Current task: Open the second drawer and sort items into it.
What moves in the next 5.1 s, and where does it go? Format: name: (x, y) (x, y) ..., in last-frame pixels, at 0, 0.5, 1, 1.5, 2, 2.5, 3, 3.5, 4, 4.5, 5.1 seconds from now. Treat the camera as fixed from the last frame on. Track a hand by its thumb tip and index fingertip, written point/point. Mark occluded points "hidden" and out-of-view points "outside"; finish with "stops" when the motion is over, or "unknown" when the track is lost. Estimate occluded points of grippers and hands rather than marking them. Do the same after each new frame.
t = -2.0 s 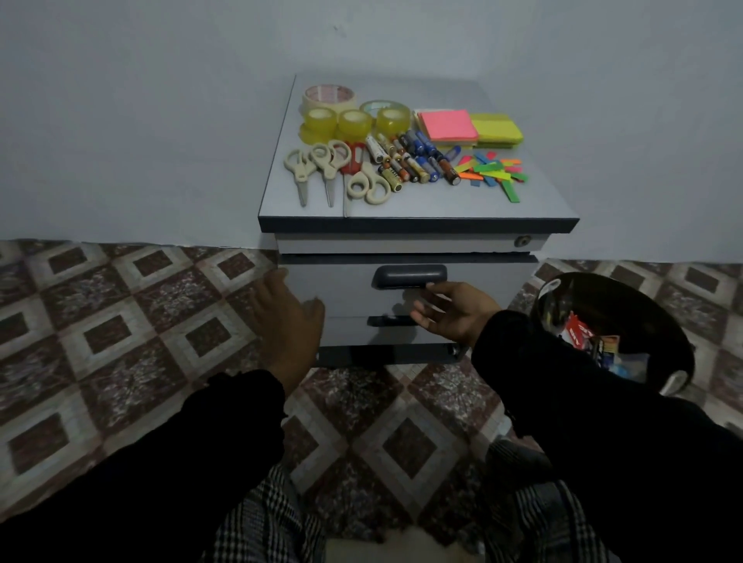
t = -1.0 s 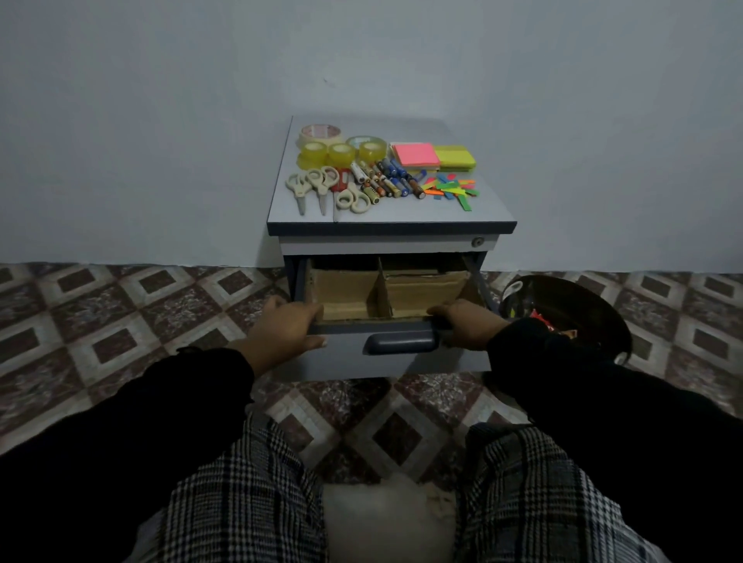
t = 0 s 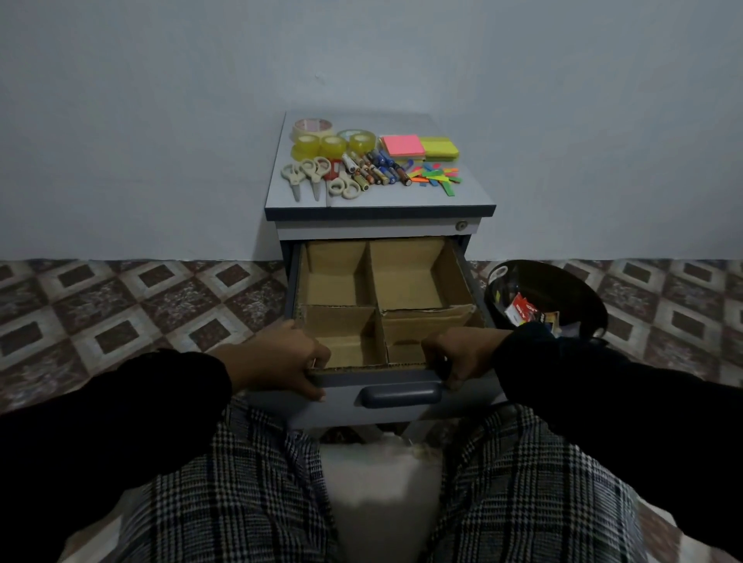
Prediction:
gray drawer with cardboard dividers: (381, 319) (382, 326) (384, 329) (397, 348) stops
wide cream masking tape roll: (311, 128) (311, 128) (311, 128) (311, 128) (311, 128) (311, 128) (316, 126) (313, 104) (304, 120) (318, 216) (340, 279)
thin large yellow tape roll: (355, 137) (355, 137) (355, 137) (355, 137) (355, 137) (355, 137) (353, 135) (359, 109) (365, 112) (375, 174) (386, 239)
left hand: (325, 392)/(310, 365) (319, 399)/(304, 369) (340, 379)/(321, 368) (347, 260)/(335, 259) (322, 154)/(312, 158) (295, 129)/(301, 116) (303, 139)/(303, 132) (306, 117)/(302, 109) (288, 133)/(286, 123) (296, 232)/(297, 220) (330, 290)/(327, 278)
right hand: (448, 382)/(422, 351) (444, 395)/(430, 369) (427, 380)/(418, 359) (391, 259)/(388, 252) (366, 145)/(363, 146) (374, 131)/(367, 120) (374, 139)/(365, 138) (369, 117)/(373, 116) (380, 123)/(384, 121) (396, 188)/(398, 183) (405, 246)/(404, 245)

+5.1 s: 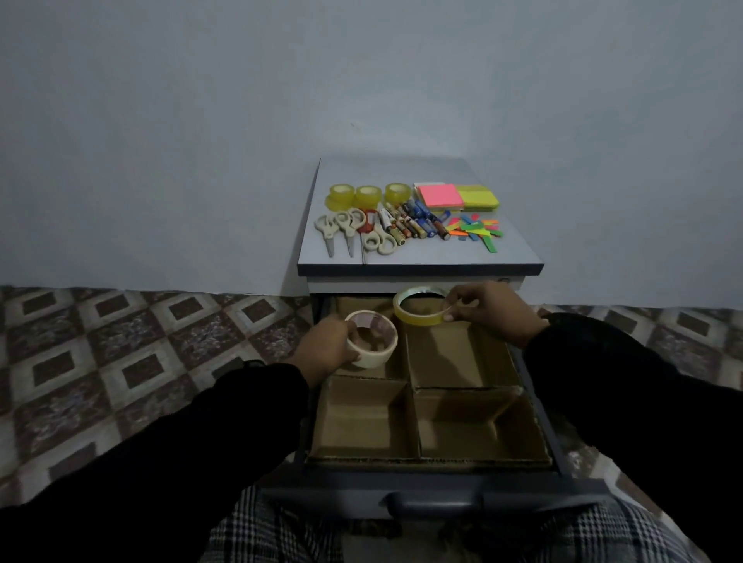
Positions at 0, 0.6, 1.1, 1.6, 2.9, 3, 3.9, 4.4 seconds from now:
thin large yellow tape roll: (423, 306) (424, 322) (412, 325) (371, 333) (362, 336) stops
left hand: (358, 352)/(356, 338) (359, 343)/(354, 333) (352, 334)/(356, 334) (342, 341)/(325, 323) (335, 343)/(330, 316) (336, 342)/(330, 315) (335, 288)/(333, 286) (350, 214)/(344, 206)
right hand: (443, 312)/(442, 311) (445, 332)/(443, 328) (433, 333)/(430, 329) (388, 337)/(388, 331) (372, 346)/(365, 315) (372, 348)/(366, 317) (388, 286)/(383, 278) (395, 208)/(393, 200)

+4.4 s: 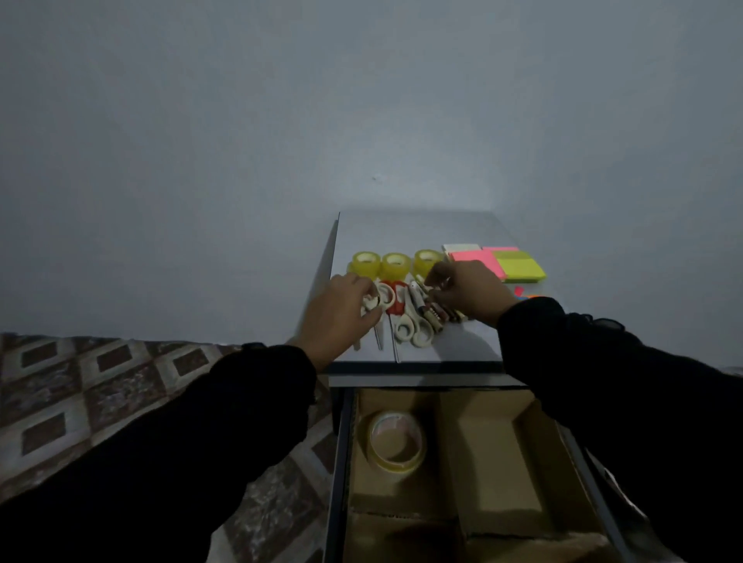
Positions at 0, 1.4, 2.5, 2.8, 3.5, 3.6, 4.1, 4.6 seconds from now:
small yellow tape roll: (395, 263) (395, 260) (343, 439) (339, 432) (344, 440) (354, 441) hidden hidden
small yellow tape roll: (428, 260) (428, 256) (415, 474) (417, 490) stops
left hand: (380, 301)/(373, 289) (406, 273)/(395, 236) (357, 468)/(350, 406) (354, 458)/(342, 406) (357, 464)/(351, 410) (363, 464)/(359, 415) (387, 480)/(373, 443) (382, 475)/(366, 463)
right hand: (432, 292)/(429, 281) (420, 267)/(431, 229) (426, 488)/(386, 438) (427, 491)/(382, 468) (411, 487)/(379, 447) (422, 477)/(394, 429) (434, 468)/(425, 429) (434, 468)/(424, 431)

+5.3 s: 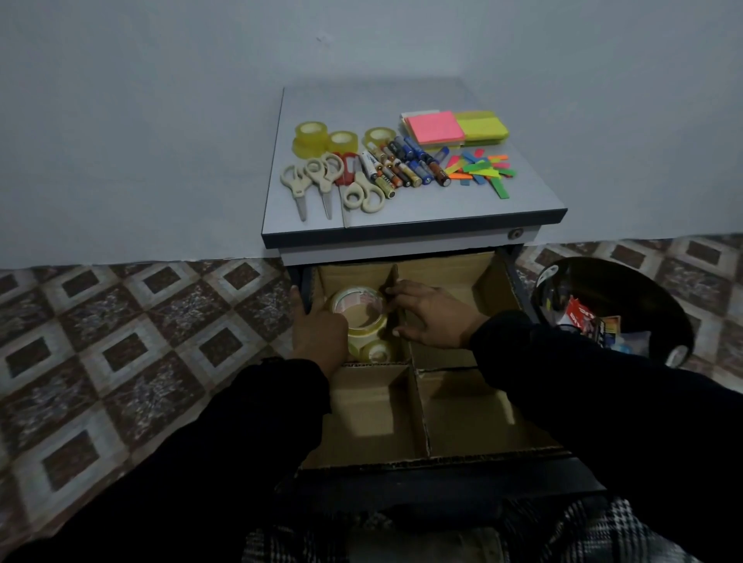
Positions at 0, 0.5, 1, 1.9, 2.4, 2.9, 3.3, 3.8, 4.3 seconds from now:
small yellow tape roll: (341, 143) (341, 143) (341, 143) (341, 143) (349, 138) (353, 116) (346, 92) (297, 198) (279, 301)
small yellow tape roll: (380, 138) (380, 138) (380, 138) (380, 138) (372, 136) (378, 119) (379, 95) (360, 200) (350, 330)
left hand: (345, 337)/(334, 334) (346, 332)/(342, 316) (354, 259)/(352, 241) (349, 131)/(351, 107) (359, 139)/(346, 122) (365, 118)/(351, 100) (360, 100)/(347, 72) (315, 214)/(310, 172) (294, 318)/(288, 279)
right hand: (393, 327)/(383, 299) (390, 329)/(382, 296) (388, 260)/(378, 233) (370, 125)/(378, 110) (364, 137)/(382, 113) (367, 124)/(385, 97) (368, 108)/(383, 73) (360, 219)/(355, 178) (361, 341)/(338, 308)

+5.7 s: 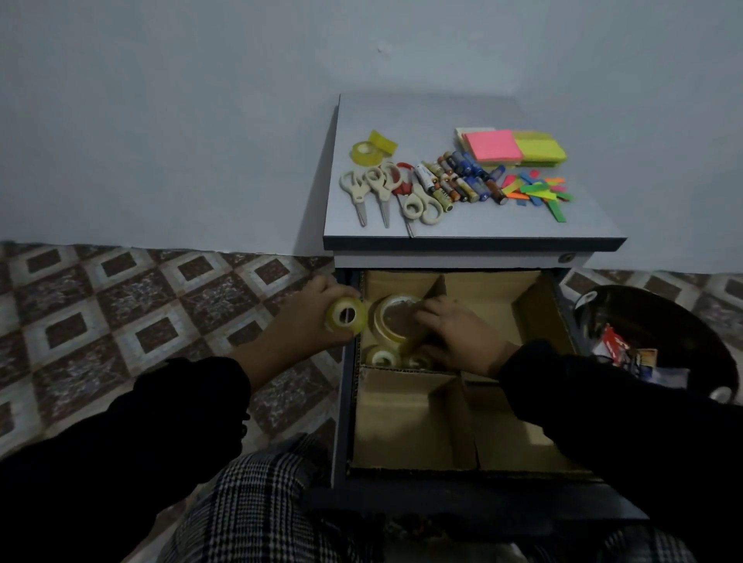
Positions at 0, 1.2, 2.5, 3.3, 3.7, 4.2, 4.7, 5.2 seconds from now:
small yellow tape roll: (346, 315) (421, 358) (420, 360) (420, 360) (420, 360) (420, 360) (420, 360) hidden
small yellow tape roll: (382, 143) (382, 143) (382, 143) (382, 143) (381, 140) (410, 135) (397, 267) (391, 344)
small yellow tape roll: (366, 153) (366, 153) (366, 153) (366, 153) (366, 147) (355, 143) (333, 249) (330, 316)
left hand: (353, 335)/(358, 293) (427, 362)/(443, 346) (421, 242)/(421, 224) (376, 155)/(360, 132) (375, 164)/(364, 142) (362, 167)/(351, 134) (352, 275)/(333, 238) (340, 336)/(326, 301)
right hand: (418, 344)/(402, 310) (458, 365)/(460, 379) (466, 233)/(461, 234) (386, 147)/(389, 123) (382, 151)/(378, 121) (408, 152)/(400, 113) (405, 283)/(382, 248) (402, 346)/(375, 315)

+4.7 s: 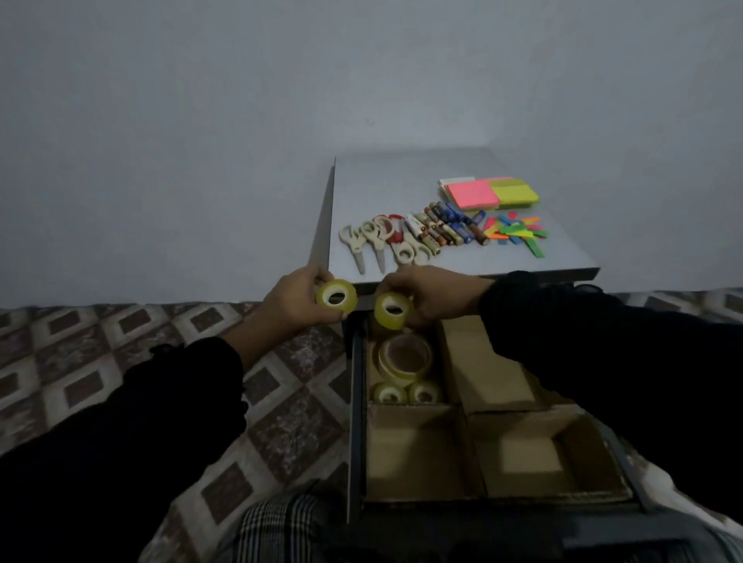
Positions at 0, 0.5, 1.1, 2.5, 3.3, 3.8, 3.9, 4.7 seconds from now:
small yellow tape roll: (394, 309) (395, 380) (387, 388) hidden hidden (391, 395) stops
small yellow tape roll: (336, 297) (336, 357) (324, 360) (428, 380) (429, 392) stops
left hand: (354, 319)/(335, 287) (346, 376)/(332, 344) (332, 374)/(319, 347) (424, 391)/(438, 353) (432, 390)/(445, 376) (415, 369)/(432, 360) (411, 359)/(427, 358) (432, 230)/(431, 225)
right hand: (402, 323)/(380, 293) (405, 382)/(378, 354) (399, 388)/(368, 373) (472, 404)/(486, 414) (471, 401)/(490, 419) (473, 400)/(486, 412) (479, 390)/(484, 398) (475, 230)/(468, 226)

